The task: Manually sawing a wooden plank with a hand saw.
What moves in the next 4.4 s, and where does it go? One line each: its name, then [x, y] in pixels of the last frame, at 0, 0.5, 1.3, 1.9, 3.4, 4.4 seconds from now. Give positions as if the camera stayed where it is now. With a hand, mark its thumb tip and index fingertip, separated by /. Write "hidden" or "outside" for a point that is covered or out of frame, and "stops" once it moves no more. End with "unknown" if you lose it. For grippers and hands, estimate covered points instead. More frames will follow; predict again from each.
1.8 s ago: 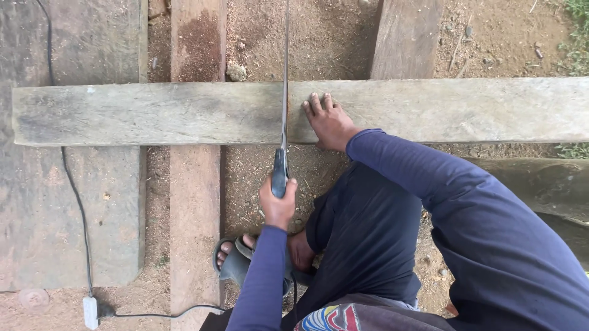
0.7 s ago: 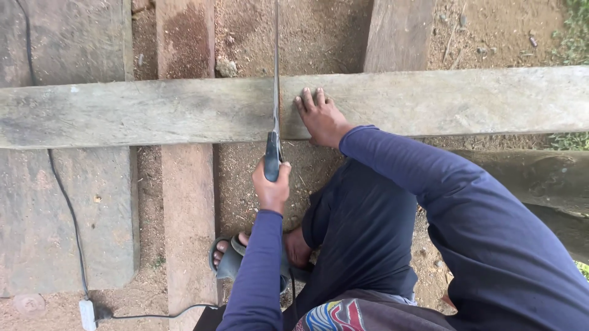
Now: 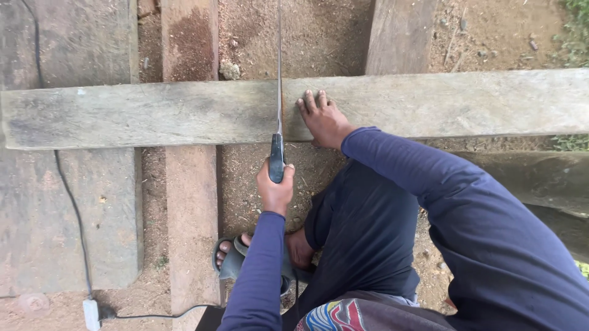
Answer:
hand saw with dark handle: [280, 110] [280, 112] [281, 143] [281, 138] [226, 199] [273, 197]
long pale gray wooden plank: [298, 110] [298, 110] [298, 110] [298, 110] [290, 116] [285, 130]
left hand: [290, 165]/[285, 168] [289, 167]/[283, 169] [292, 199]/[286, 197] [291, 193]/[284, 193] [236, 286]/[228, 284] [290, 260]/[281, 263]
right hand: [316, 144]/[301, 97] [316, 144]/[301, 97] [315, 143]/[302, 97] [315, 145]/[301, 98] [297, 112]/[325, 99] [291, 109]/[321, 102]

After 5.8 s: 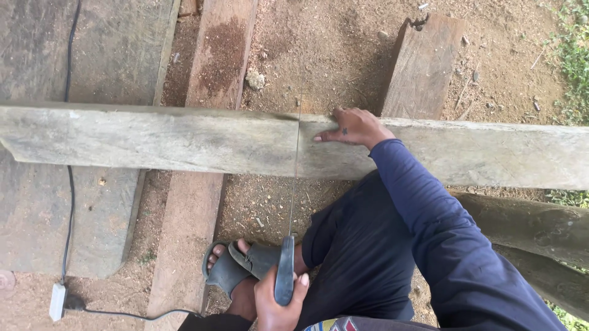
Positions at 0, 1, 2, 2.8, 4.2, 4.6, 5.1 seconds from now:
hand saw with dark handle: [292, 213] [295, 163] [293, 163] [295, 141] [297, 139] [294, 143] [287, 215]
left hand: [304, 276]/[294, 278] [305, 223]/[295, 224] [304, 223]/[295, 224] [306, 203]/[296, 205] [306, 204]/[297, 204] [304, 210]/[297, 210] [297, 285]/[289, 280]
right hand: [315, 140]/[337, 121] [314, 139]/[338, 122] [314, 138]/[336, 122] [323, 148]/[335, 116] [322, 151]/[337, 118] [319, 153]/[337, 117] [320, 148]/[335, 115]

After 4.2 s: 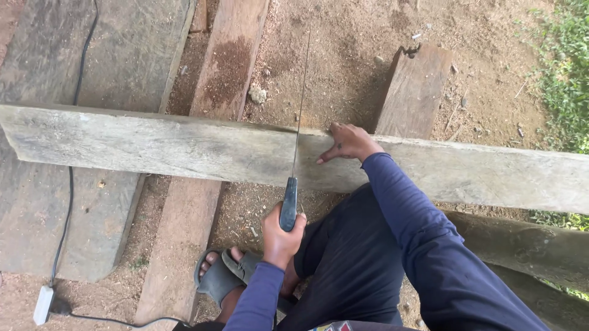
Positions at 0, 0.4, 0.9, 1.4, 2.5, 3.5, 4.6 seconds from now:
hand saw with dark handle: [296, 152] [294, 155] [284, 224] [292, 163] [294, 154] [290, 182] [285, 215]
left hand: [302, 214]/[294, 214] [301, 220]/[293, 219] [290, 294]/[282, 289] [300, 223]/[292, 225] [300, 215]/[286, 193] [292, 244]/[276, 220] [287, 278]/[271, 250]

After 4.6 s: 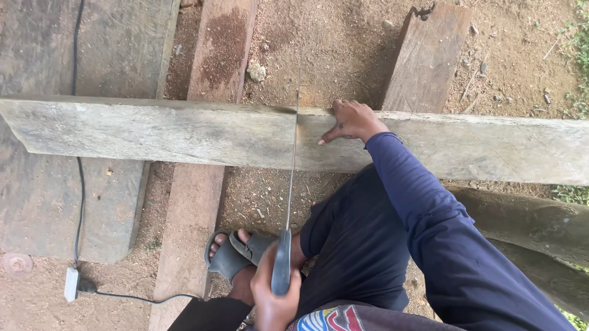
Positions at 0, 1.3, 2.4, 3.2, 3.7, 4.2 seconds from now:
hand saw with dark handle: [290, 202] [295, 147] [291, 219] [285, 220] [297, 133] [294, 158]
left hand: [293, 265]/[277, 238] [301, 206]/[287, 186] [295, 288]/[277, 258] [289, 292]/[272, 261] [300, 191]/[288, 172] [297, 216]/[283, 198]

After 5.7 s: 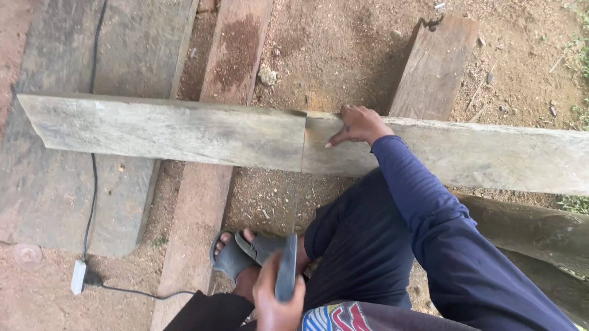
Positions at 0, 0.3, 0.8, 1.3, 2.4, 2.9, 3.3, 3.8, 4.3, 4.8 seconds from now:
hand saw with dark handle: [295, 211] [304, 137] [296, 191] [300, 173] [300, 184] [307, 120] [293, 223] [305, 147] [304, 142] [295, 217]
long pale gray wooden plank: [317, 143] [316, 151] [316, 142] [316, 145] [317, 143] [317, 150] [317, 148] [316, 154] [316, 149] [318, 145]
left hand: [294, 272]/[279, 248] [307, 189]/[296, 171] [297, 256]/[281, 234] [303, 235]/[285, 215] [308, 241]/[290, 220] [314, 166]/[300, 150] [299, 286]/[279, 258] [312, 196]/[295, 179] [311, 192]/[296, 176] [301, 278]/[280, 254]

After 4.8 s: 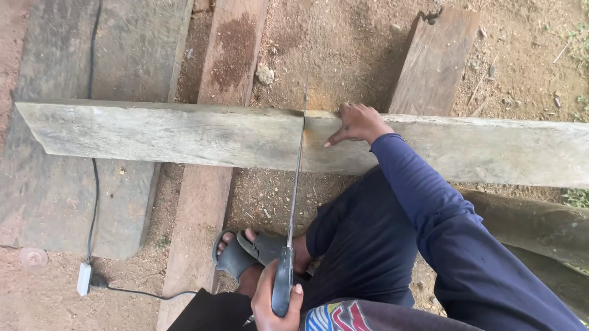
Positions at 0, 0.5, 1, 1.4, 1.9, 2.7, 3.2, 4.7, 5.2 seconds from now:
hand saw with dark handle: [293, 216] [302, 128] [299, 165] [299, 155] [304, 112] [303, 117] [291, 223] [304, 137] [302, 130]
left hand: [299, 278]/[278, 254] [309, 181]/[292, 162] [305, 217]/[292, 205] [306, 214]/[288, 195] [309, 166]/[296, 154] [309, 174]/[295, 160] [297, 288]/[277, 263] [310, 191]/[294, 173] [307, 190]/[293, 173]

